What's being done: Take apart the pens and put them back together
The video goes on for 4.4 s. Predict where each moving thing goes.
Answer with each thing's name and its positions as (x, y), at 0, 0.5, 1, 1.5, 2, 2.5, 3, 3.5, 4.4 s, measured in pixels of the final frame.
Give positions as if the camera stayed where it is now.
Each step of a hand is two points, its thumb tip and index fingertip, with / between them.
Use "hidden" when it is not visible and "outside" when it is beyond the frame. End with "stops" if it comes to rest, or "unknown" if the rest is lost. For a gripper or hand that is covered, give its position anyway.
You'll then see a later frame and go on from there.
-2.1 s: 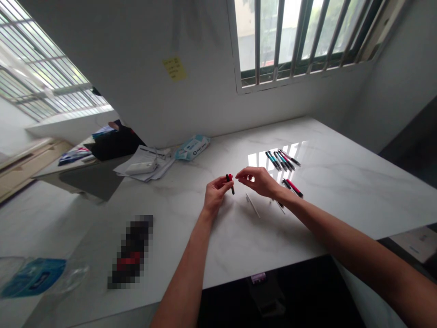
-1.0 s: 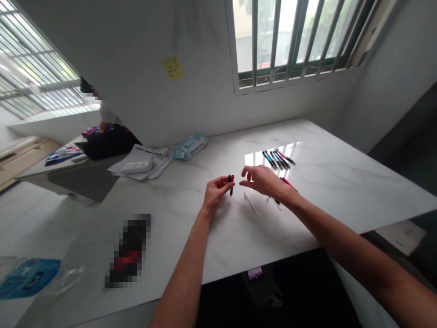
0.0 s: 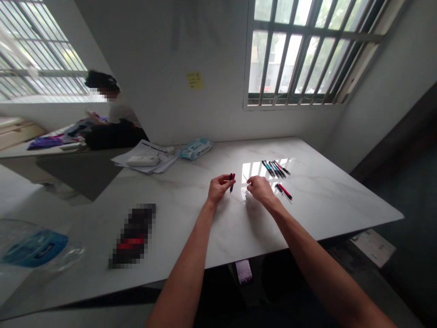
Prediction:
black pen grip section: (231, 177) (228, 177) (223, 174) (234, 179) (234, 178) (223, 174) (235, 182) (236, 182) (240, 182)
thin pen refill: (253, 200) (253, 200) (230, 203) (243, 177) (240, 174) (226, 165) (242, 175) (245, 176) hidden
left hand: (237, 180)/(235, 176) (236, 180)/(232, 177) (231, 176)/(227, 173) (239, 182)/(236, 179) (240, 181)/(238, 179) (231, 176)/(228, 173) (239, 185)/(238, 184) (240, 185)/(239, 184) (244, 187)/(242, 185)
right hand: (249, 185)/(246, 183) (236, 200)/(232, 198) (240, 206)/(234, 206) (246, 172)/(243, 173) (237, 180)/(237, 176) (246, 193)/(243, 194) (252, 169)/(253, 167) (250, 171)/(249, 167) (241, 182)/(241, 181)

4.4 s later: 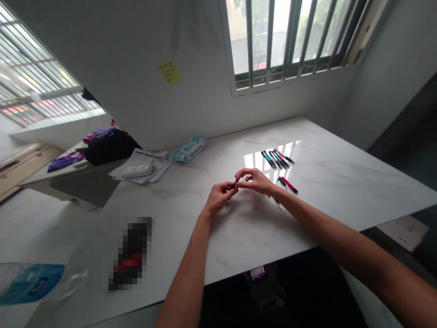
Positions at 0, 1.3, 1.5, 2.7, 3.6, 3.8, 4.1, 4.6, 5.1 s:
red pen barrel: (230, 189) (231, 186) (231, 186) (230, 185) (230, 185) (230, 184) (249, 165) (263, 159) (263, 158)
left hand: (240, 189)/(240, 185) (234, 186)/(236, 183) (235, 187)/(237, 184) (234, 185)/(235, 183) (234, 185)/(235, 183) (233, 185)/(234, 182) (226, 181)/(226, 177) (227, 182)/(229, 181) (228, 184)/(232, 182)
right hand: (236, 184)/(237, 182) (242, 182)/(237, 178) (241, 184)/(237, 181) (242, 182)/(243, 181) (243, 179)/(246, 183) (245, 180)/(242, 179) (256, 167)/(257, 167) (268, 163)/(271, 165) (268, 195)/(254, 183)

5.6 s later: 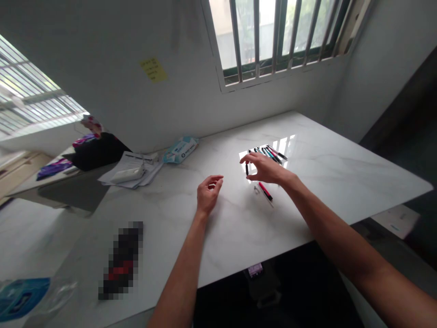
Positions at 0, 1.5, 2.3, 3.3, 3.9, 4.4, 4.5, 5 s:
red pen barrel: (266, 191) (266, 191) (266, 191) (266, 191) (266, 191) (266, 191) (266, 191) (254, 186)
black pen grip section: (247, 169) (232, 182) (234, 182) (236, 182) (234, 186) (233, 185) (231, 182) (235, 182)
left hand: (223, 179)/(223, 178) (235, 184)/(234, 180) (234, 184)/(235, 181) (237, 184)/(234, 179) (236, 181)/(230, 176) (236, 181)/(232, 176) (236, 182)/(231, 176) (243, 187)/(239, 182)
right hand: (248, 179)/(241, 168) (237, 180)/(236, 175) (238, 180)/(238, 180) (238, 181)/(242, 183) (272, 201)/(250, 176) (271, 193)/(254, 177) (274, 199)/(255, 179) (259, 198)/(244, 175)

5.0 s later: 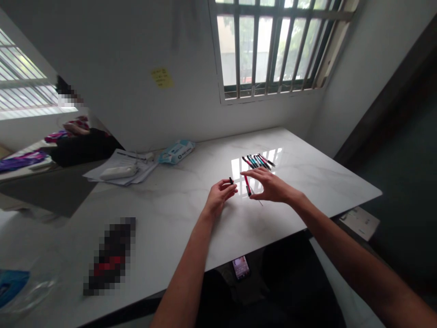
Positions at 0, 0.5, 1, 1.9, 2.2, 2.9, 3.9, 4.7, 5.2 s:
red pen barrel: (248, 185) (234, 187) (233, 187) (231, 187) (233, 188) (233, 188) (229, 186) stops
thin pen refill: (259, 200) (259, 200) (259, 200) (259, 200) (259, 200) (259, 200) (259, 200) (259, 200) (256, 192)
right hand: (251, 196)/(240, 175) (254, 193)/(254, 188) (256, 197)/(255, 191) (242, 178)/(241, 178) (235, 176)/(235, 176) (249, 184)/(247, 185) (250, 169)/(247, 168) (229, 178)/(228, 177) (252, 199)/(254, 191)

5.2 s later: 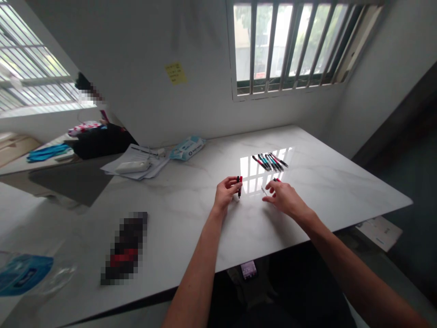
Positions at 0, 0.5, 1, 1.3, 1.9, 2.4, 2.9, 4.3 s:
red pen barrel: (240, 186) (240, 186) (240, 186) (242, 186) (237, 182) (230, 178) (232, 181) (229, 178)
black pen grip section: (238, 179) (238, 180) (240, 180) (241, 182) (234, 178) (218, 184) (223, 185) (229, 192)
thin pen refill: (267, 191) (265, 185) (256, 176) (249, 170) (245, 171) (229, 163) (238, 167) (231, 164)
left hand: (244, 183)/(240, 180) (244, 183)/(240, 180) (245, 184)/(242, 180) (247, 185)/(244, 181) (242, 180)/(237, 176) (231, 175)/(227, 173) (235, 178)/(232, 176) (231, 176)/(227, 173)
right hand: (263, 199)/(265, 191) (271, 191)/(269, 189) (264, 183)/(264, 183) (250, 173)/(250, 174) (244, 182)/(243, 182) (247, 195)/(247, 196) (245, 166)/(245, 165) (235, 182)/(242, 181)

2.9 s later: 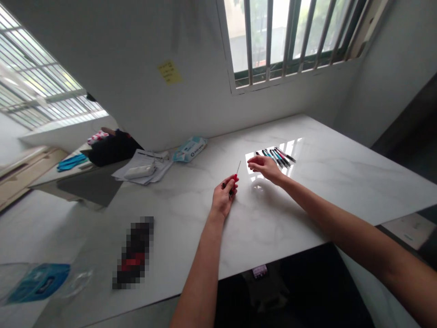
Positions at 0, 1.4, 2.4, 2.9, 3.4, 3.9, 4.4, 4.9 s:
red pen barrel: (234, 182) (231, 179) (221, 177) (225, 180) (228, 181) (232, 182) stops
black pen grip section: (225, 187) (232, 194) (240, 176) (247, 165) (245, 169) (242, 176) stops
left hand: (237, 179)/(234, 176) (232, 177)/(229, 174) (226, 177)/(223, 173) (228, 180)/(229, 176) (231, 181)/(232, 177) (235, 182)/(235, 178) stops
right hand: (247, 165)/(247, 164) (237, 183)/(245, 181) (243, 174)/(240, 172) (250, 164)/(248, 161) (248, 168)/(245, 165) (245, 173)/(247, 176) (245, 177)/(245, 178) (246, 179)/(245, 177)

